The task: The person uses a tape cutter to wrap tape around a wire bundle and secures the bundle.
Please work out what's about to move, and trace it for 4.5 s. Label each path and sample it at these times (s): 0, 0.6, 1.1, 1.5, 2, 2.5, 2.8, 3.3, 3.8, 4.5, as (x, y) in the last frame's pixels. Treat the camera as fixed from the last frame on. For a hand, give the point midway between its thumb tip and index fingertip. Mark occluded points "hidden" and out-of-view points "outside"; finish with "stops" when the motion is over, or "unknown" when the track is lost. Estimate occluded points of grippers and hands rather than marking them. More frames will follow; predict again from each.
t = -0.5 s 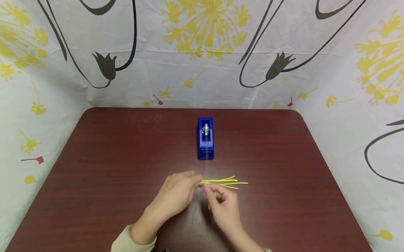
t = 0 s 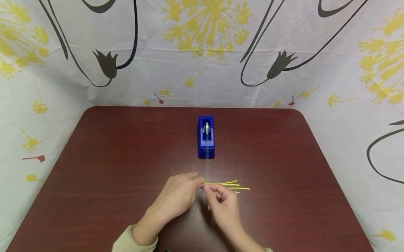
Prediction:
left hand: (200, 189) (203, 186) (202, 185) (206, 185) (208, 183) (206, 183) (205, 183) (205, 181) (207, 185) (209, 183)
right hand: (207, 188) (207, 187) (207, 187) (208, 185) (208, 183) (208, 189) (207, 186) (208, 184) (209, 183) (213, 180)

